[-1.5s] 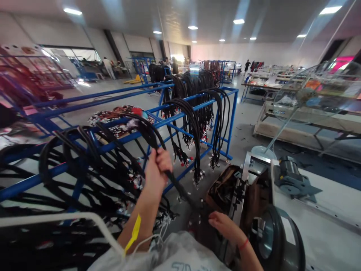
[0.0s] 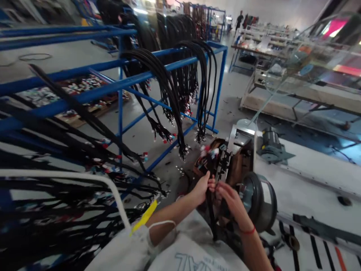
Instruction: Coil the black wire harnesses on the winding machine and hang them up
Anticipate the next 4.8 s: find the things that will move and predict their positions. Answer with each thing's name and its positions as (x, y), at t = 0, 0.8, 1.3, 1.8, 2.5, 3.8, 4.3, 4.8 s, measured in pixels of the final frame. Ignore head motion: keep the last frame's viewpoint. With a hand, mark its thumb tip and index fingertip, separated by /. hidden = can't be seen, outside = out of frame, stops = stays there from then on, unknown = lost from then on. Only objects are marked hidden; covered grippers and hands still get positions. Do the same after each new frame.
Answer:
black wire harness: (211, 199) (284, 193) (211, 197) (240, 191) (238, 191) (263, 207) (244, 185) (241, 194)
grey sliding clamp arm: (322, 228) (322, 228) (322, 228) (322, 228) (322, 228) (322, 228) (310, 224) (300, 221)
left hand: (216, 167)/(217, 177) (256, 198)/(251, 196) (192, 178)/(189, 175) (236, 186)/(230, 188) (238, 183)/(231, 186) (245, 200)/(245, 203) (245, 194)/(247, 196) (240, 200)/(243, 202)
right hand: (218, 190)/(214, 186) (275, 174)/(271, 180) (230, 188)/(222, 192) (248, 187)/(244, 184) (236, 197)/(235, 198) (285, 224)/(270, 213) unknown

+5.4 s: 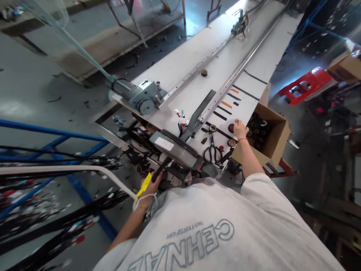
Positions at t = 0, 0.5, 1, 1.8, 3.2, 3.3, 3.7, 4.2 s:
black wire harness: (166, 162) (159, 171) (166, 165) (163, 169) (162, 166) (164, 165) (165, 165) (162, 167)
left hand: (161, 174)/(160, 177) (155, 180)/(154, 184) (180, 175)/(179, 171) (178, 170)/(177, 174) (159, 173)/(158, 174) (159, 170)/(158, 171) (161, 173)/(159, 179) (159, 173)/(158, 179)

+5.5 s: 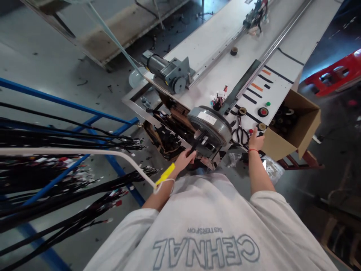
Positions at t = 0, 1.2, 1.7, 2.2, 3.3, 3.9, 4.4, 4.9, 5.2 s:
black wire harness: (197, 143) (198, 144) (194, 149) (195, 145) (201, 140) (218, 119) (226, 110) (230, 109) (225, 113)
left hand: (196, 155)/(194, 160) (197, 153)/(195, 154) (183, 169)/(181, 170) (186, 160)/(187, 163) (182, 163)/(182, 165) (193, 148)/(194, 150) (192, 137)/(196, 141) (197, 135)/(198, 141) (207, 141)/(202, 142)

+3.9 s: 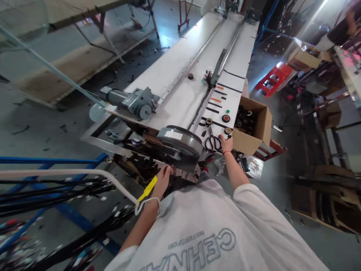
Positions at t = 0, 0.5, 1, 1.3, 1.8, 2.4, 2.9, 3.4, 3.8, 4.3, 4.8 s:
black wire harness: (189, 132) (194, 122) (197, 121) (194, 125) (188, 124) (191, 124) (192, 126) (191, 127) (192, 128) (187, 121) (189, 123)
black scissors: (212, 141) (211, 137) (210, 134) (209, 132) (176, 166) (214, 147) (209, 142) stops
left hand: (170, 165)/(173, 167) (168, 155)/(173, 157) (173, 151)/(175, 157) (182, 155)/(178, 157) (165, 149)/(160, 144) (171, 152)/(176, 152) (180, 157)/(176, 152) (177, 175)/(172, 182) (173, 179)/(171, 180) (161, 162)/(164, 167) (162, 161)/(167, 163)

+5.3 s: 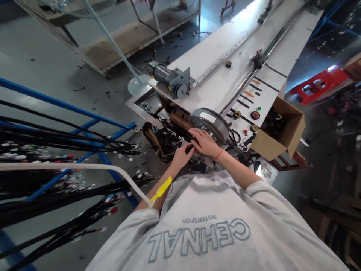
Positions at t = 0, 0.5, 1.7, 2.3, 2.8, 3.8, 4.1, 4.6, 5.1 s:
left hand: (194, 151)/(193, 150) (185, 164)/(184, 167) (197, 147)/(195, 147) (178, 169)/(177, 171) (184, 159)/(185, 161) unknown
right hand: (199, 139)/(196, 132) (246, 132)/(250, 137) stops

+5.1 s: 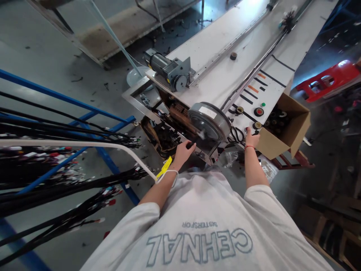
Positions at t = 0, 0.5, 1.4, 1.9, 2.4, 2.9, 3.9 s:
black wire harness: (229, 99) (230, 98) (239, 91) (241, 85) (242, 90) (231, 91) (241, 82)
black scissors: (236, 133) (236, 133) (236, 133) (236, 133) (236, 133) (243, 135) (201, 154)
left hand: (195, 145)/(193, 146) (194, 148)/(192, 151) (197, 147)/(192, 141) (191, 140)/(194, 145) (203, 137)/(194, 134) (190, 128)/(185, 131) (190, 126)/(188, 125)
right hand: (248, 128)/(255, 134) (249, 128)/(255, 134) (248, 128)/(254, 134) (237, 107)/(241, 104) (225, 120)/(226, 120) (242, 146)/(244, 141) (200, 159)/(200, 153)

